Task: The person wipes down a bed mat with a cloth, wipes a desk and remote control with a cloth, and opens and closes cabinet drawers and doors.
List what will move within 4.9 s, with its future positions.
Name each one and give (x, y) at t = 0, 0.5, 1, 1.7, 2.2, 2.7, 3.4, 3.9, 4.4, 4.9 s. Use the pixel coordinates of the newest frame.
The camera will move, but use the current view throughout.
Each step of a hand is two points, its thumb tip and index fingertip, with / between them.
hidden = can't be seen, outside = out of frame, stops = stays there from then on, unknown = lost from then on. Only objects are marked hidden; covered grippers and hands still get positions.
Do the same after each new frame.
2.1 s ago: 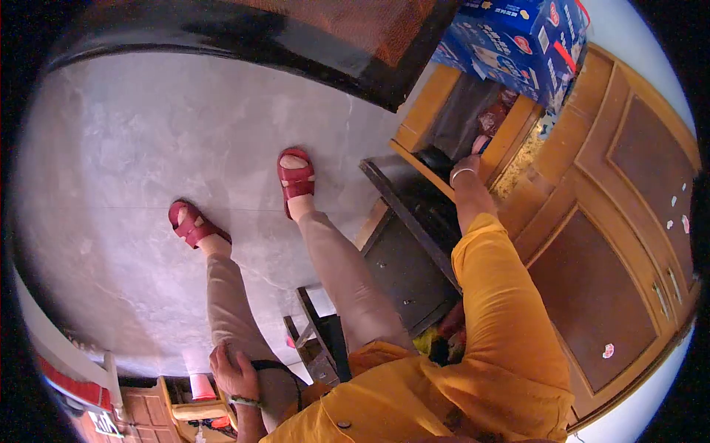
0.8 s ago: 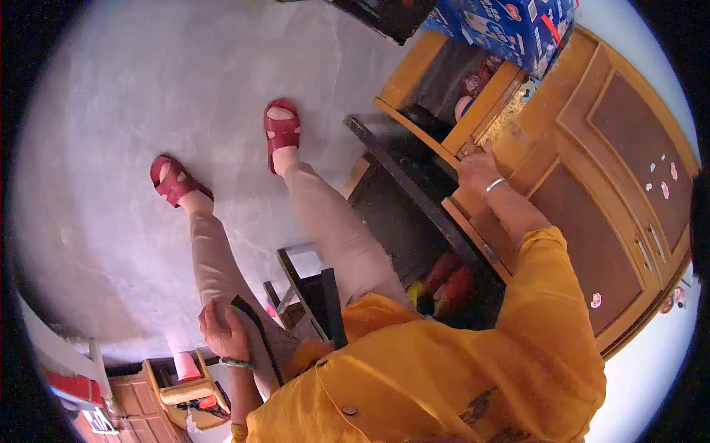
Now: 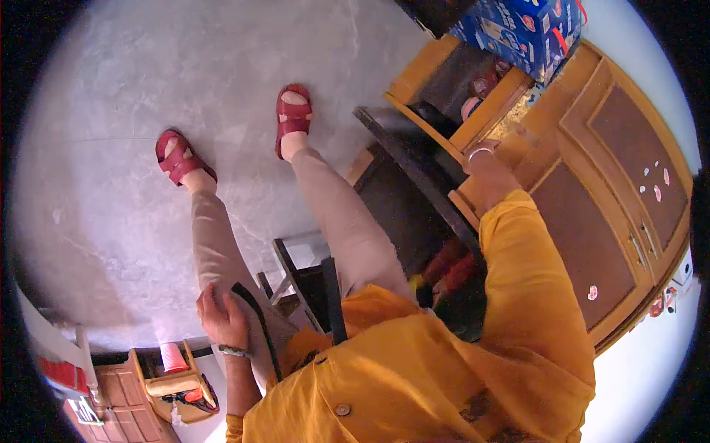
white and peach cloth: hidden hidden hidden hidden hidden hidden (486, 369) (486, 369) (471, 362) (476, 363)
left hand: (225, 296)/(211, 284) (228, 295)/(214, 284) (225, 294)/(211, 284) (233, 288)/(216, 278) (234, 288)/(215, 277) (229, 288)/(213, 278) (215, 329)/(196, 303) (217, 403)/(187, 359) (459, 325)/(449, 279) (531, 251)/(517, 215)
right hand: (469, 165)/(472, 151) (468, 167)/(473, 158) (452, 137)/(455, 135) (449, 130)/(454, 120) (446, 129)/(450, 121) (413, 129)/(414, 121) (443, 302)/(435, 286) (463, 360)/(462, 349) (458, 356)/(474, 355) (476, 354)/(484, 352)

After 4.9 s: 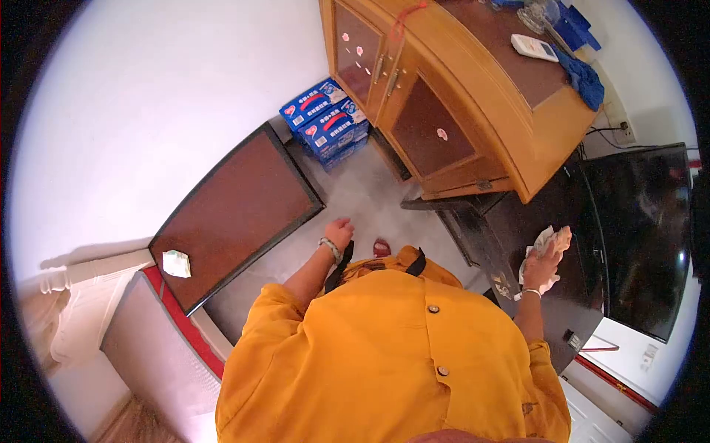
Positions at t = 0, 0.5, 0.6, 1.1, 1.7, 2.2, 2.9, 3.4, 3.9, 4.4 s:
wooden cabinet door with one sticker: (430, 133) (430, 133) (430, 133) (430, 133) (433, 137) (422, 141) (430, 137) (427, 134) (434, 143) (440, 145)
white and peach cloth: (543, 257) (532, 245) (533, 244) (535, 241) (534, 240) (534, 240) (534, 239) (529, 244) (524, 242) (523, 244)
left hand: (350, 225)/(350, 220) (362, 110)/(358, 99) (376, 82)/(369, 68) (383, 74)/(383, 75) (404, 91)/(397, 81) (378, 103)/(366, 86) (407, 87)/(387, 67) (397, 88)/(381, 63) (372, 117)/(364, 118) (392, 108)/(388, 109)
right hand: (537, 250)/(553, 240) (522, 239)/(542, 226) stops

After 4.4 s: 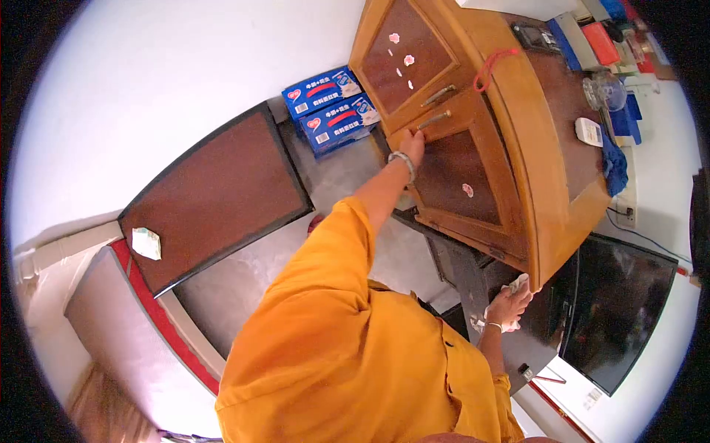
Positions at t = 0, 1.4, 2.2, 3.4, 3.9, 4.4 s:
left hand: (418, 131)/(411, 128) (436, 113)/(425, 100) (438, 112)/(432, 100) (444, 109)/(436, 94) (443, 110)/(434, 99) (438, 111)/(428, 101)
right hand: (511, 288)/(529, 285) (406, 139)/(423, 118) (409, 139)/(427, 118) (420, 212)/(423, 194) (440, 212)/(454, 189) (421, 152)/(431, 128)

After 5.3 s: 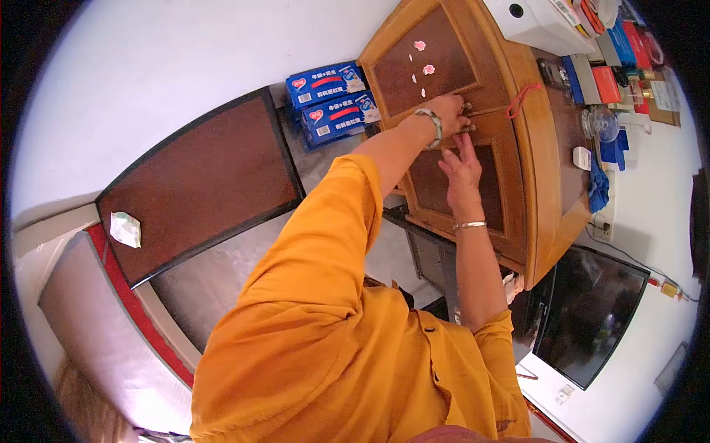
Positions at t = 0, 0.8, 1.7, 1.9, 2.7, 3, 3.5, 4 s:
white and peach cloth: (513, 287) (513, 287) (505, 306) (509, 309) (512, 305) (512, 301) (521, 299) (529, 299)
left hand: (466, 123)/(455, 113) (453, 121)/(444, 104) (335, 226)/(333, 217) (337, 228)/(337, 221) (338, 215)/(338, 206) (464, 116)/(475, 101) (530, 87)/(532, 75) (529, 83)/(529, 74)
right hand: (447, 149)/(461, 133) (432, 195)/(433, 180) (491, 297)/(513, 288) (493, 298)/(512, 289) stops

